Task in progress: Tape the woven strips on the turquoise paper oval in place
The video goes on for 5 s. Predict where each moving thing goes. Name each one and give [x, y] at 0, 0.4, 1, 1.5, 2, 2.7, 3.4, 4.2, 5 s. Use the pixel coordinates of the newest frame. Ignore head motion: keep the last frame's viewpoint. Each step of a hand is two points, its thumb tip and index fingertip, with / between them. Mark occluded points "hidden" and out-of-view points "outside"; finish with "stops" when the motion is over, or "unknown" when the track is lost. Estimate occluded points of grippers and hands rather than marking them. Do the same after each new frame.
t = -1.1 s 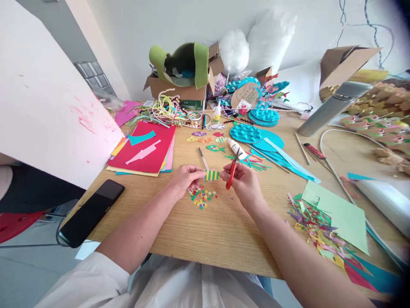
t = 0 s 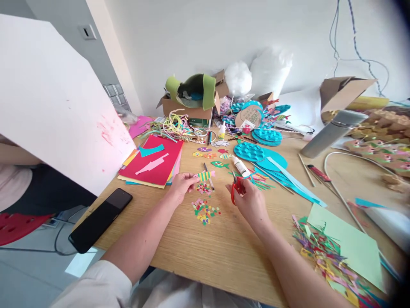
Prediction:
red-handled scissors: [235, 188] [232, 193] [229, 192] [229, 192] [229, 192] [229, 193] [229, 192] [233, 198] [233, 203]
green and yellow striped paper fish: [204, 176] [201, 173] [204, 156] [200, 159] stops
left hand: [202, 179]/[197, 182] [200, 176]/[195, 179] [201, 154]/[200, 157] [200, 157]/[197, 159] [196, 161]/[202, 159] [201, 162]/[209, 161] [180, 166]/[191, 156] [179, 172]/[180, 162] [175, 172]/[178, 162]
right hand: [228, 184]/[235, 190] [235, 191]/[234, 192] [235, 192]/[233, 192] [233, 192]/[233, 193] [234, 193]/[235, 194] [233, 194]/[233, 193] [232, 191]/[231, 190] [236, 196]/[240, 202] [239, 200]/[241, 204]

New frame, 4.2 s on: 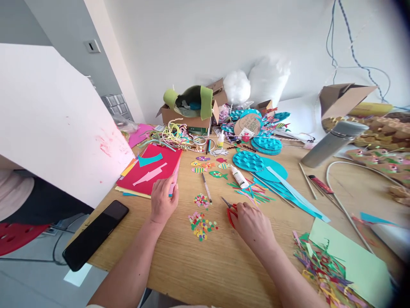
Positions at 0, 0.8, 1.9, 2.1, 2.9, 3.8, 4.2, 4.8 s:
red-handled scissors: [231, 211] [232, 220] stops
yellow dotted paper fish: [196, 163] [196, 163] [196, 163] [196, 163] [200, 162] [225, 197] [220, 203] [219, 205]
left hand: [175, 185]/[177, 175] [171, 185]/[174, 174] [198, 157]/[195, 155] [199, 156]/[196, 155] [199, 162]/[199, 160] [226, 202]/[224, 195] [223, 208]/[220, 207] [219, 201]/[217, 205]
right hand: [233, 209]/[238, 215] [237, 215]/[239, 217] [234, 214]/[238, 217] [234, 214]/[239, 217] [232, 206]/[238, 214] [231, 201]/[229, 205] [226, 202]/[226, 207] [228, 199]/[228, 207]

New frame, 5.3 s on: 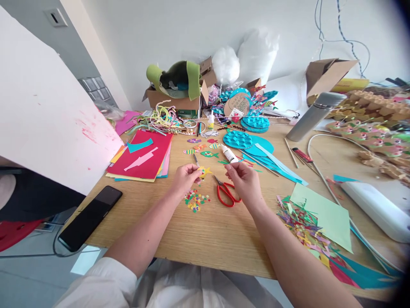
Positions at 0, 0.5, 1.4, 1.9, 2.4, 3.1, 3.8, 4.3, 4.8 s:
red-handled scissors: [225, 191] [225, 191] [225, 191] [225, 191] [225, 191] [263, 189] [267, 188] stops
yellow dotted paper fish: [204, 171] [194, 163] [234, 228] [236, 230] [238, 229] [234, 222] [230, 209] stops
white pen with black tip: [196, 160] [196, 160] [201, 172] [230, 162] [233, 195] [283, 204] [267, 210] [263, 209] [262, 207]
left hand: [204, 171]/[201, 174] [193, 164]/[192, 167] [227, 225]/[227, 229] [230, 220]/[224, 223] [235, 237]/[229, 240] [230, 250]/[233, 234] [229, 231]/[231, 218] [229, 231]/[230, 215] [230, 232]/[235, 214]
right hand: [225, 165]/[225, 170] [222, 186]/[227, 188] [196, 162]/[195, 156] [232, 162]/[233, 153] [229, 185]/[226, 183] [269, 187]/[273, 184] [250, 204]/[248, 206] [244, 204]/[247, 209] [243, 205]/[249, 210]

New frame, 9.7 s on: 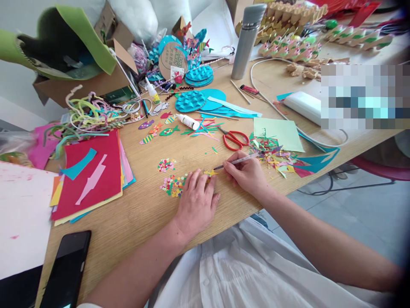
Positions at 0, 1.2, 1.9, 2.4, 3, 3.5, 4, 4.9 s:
white pen with black tip: [236, 161] [237, 161] [236, 162] [236, 163] [236, 162] [236, 162] [236, 162] [235, 172]
right hand: [221, 164]/[228, 167] [221, 163]/[228, 167] [221, 164]/[228, 168] [221, 166]/[228, 168] [222, 166]/[228, 168] [223, 165]/[228, 168] [223, 165]/[229, 168] [220, 165]/[213, 162]

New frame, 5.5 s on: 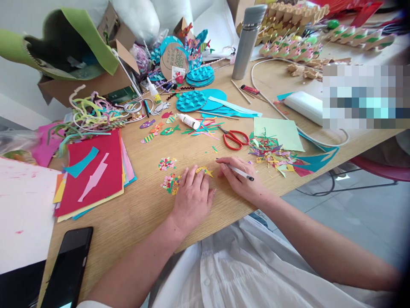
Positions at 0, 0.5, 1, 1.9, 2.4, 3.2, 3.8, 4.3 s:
white pen with black tip: [238, 171] [238, 161] [236, 162] [235, 162] [235, 162] [235, 163] [235, 163] [238, 162]
right hand: [222, 165]/[215, 164] [223, 163]/[227, 164] [222, 167]/[227, 168] [221, 167]/[226, 168] [222, 167]/[226, 168] [221, 168]/[226, 169] [222, 169]/[226, 169] [221, 165]/[229, 166]

